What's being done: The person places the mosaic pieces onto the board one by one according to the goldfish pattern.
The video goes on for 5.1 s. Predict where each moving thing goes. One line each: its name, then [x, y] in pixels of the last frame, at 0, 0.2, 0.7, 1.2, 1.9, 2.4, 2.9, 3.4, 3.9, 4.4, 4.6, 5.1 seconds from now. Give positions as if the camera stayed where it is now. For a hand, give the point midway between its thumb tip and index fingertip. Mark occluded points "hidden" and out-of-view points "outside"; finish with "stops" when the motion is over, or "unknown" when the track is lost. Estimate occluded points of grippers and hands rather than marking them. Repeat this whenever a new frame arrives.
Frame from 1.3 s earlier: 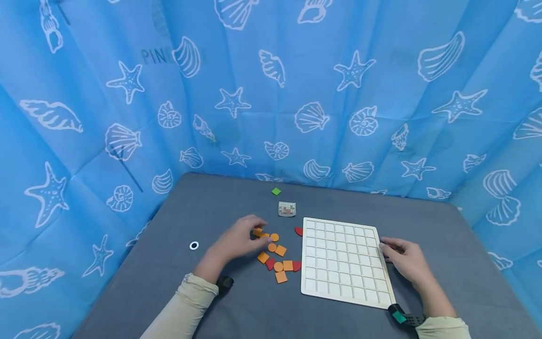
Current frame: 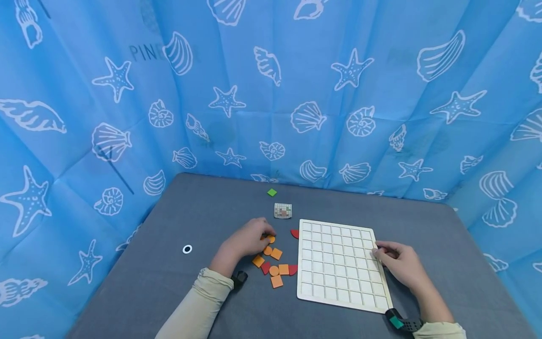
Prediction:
orange round tile: [271, 239] [271, 239] [272, 238] [279, 236] [309, 242] stops
left hand: [279, 238] [278, 240] [280, 241] [287, 239] [315, 243] [315, 246] [310, 248] [294, 237] [275, 247] [276, 251] [275, 253] [280, 249]

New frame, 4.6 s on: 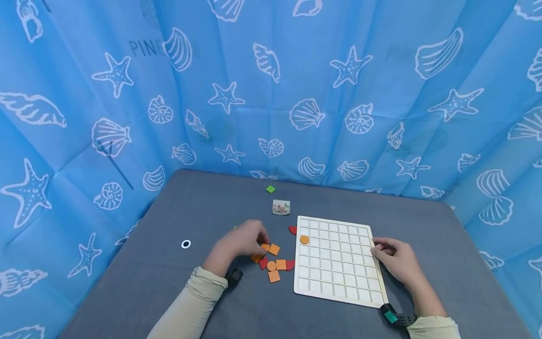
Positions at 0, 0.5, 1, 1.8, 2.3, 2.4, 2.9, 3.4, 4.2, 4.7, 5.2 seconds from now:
orange round tile: [265, 247] [268, 243] [296, 245] [308, 251] [306, 259] stops
left hand: [273, 249] [278, 245] [304, 247] [313, 255] [311, 261] [311, 262] [311, 262] [291, 247] [278, 266] stops

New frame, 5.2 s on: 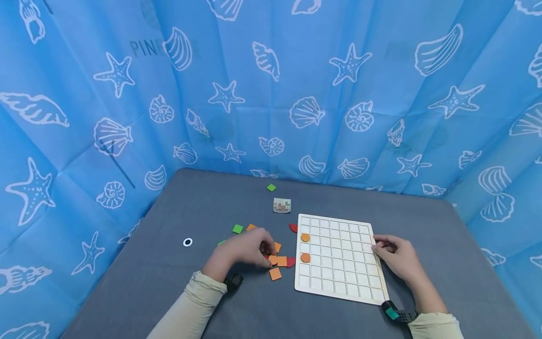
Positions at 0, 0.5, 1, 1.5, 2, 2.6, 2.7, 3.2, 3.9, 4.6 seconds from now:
orange round tile: [273, 259] [296, 261] [315, 269] stops
left hand: [279, 262] [303, 263] [322, 271] [322, 273] [309, 259] [276, 250] [275, 255] [272, 263] stops

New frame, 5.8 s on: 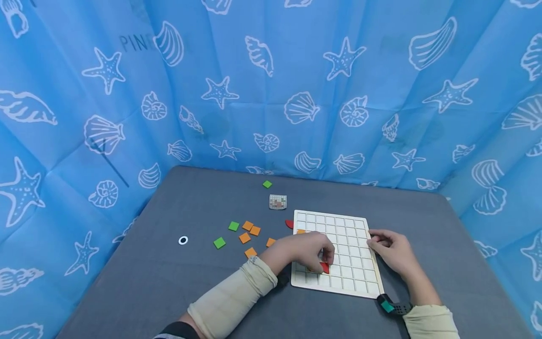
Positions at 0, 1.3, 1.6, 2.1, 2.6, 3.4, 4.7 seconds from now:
black and white eye tile: [183, 240] [183, 240] [183, 240] [183, 240] [183, 240] [182, 240] [273, 237]
left hand: [330, 268] [329, 267] [319, 258] [285, 239] [229, 230] [189, 243] [280, 241]

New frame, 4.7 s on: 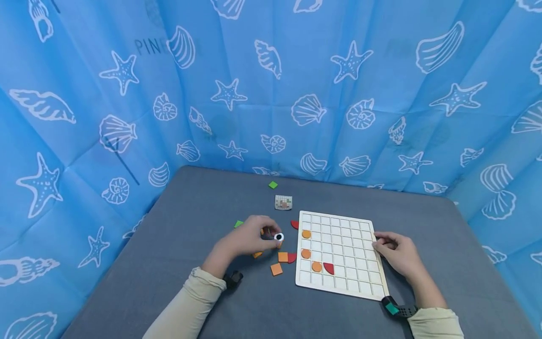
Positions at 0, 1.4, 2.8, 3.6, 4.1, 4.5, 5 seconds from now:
black and white eye tile: [279, 236] [329, 255] stops
left hand: [286, 240] [335, 257] [281, 224] [259, 222] [260, 226] [261, 228] [265, 223]

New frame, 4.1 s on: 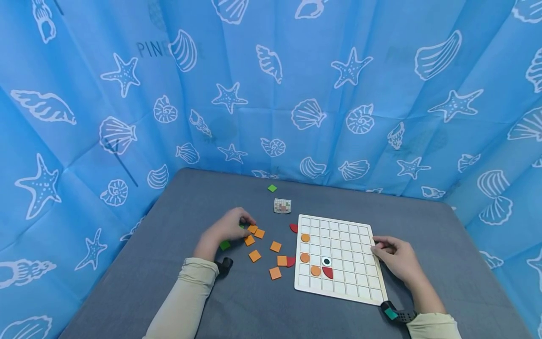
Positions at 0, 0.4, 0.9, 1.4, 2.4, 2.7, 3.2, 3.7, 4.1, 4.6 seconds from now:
orange square tile: [252, 229] [254, 229] [257, 224] [292, 230] [327, 251] stops
left hand: [259, 229] [260, 231] [264, 227] [299, 234] [332, 251] [331, 251] [328, 247] [289, 229] [255, 223] [246, 226]

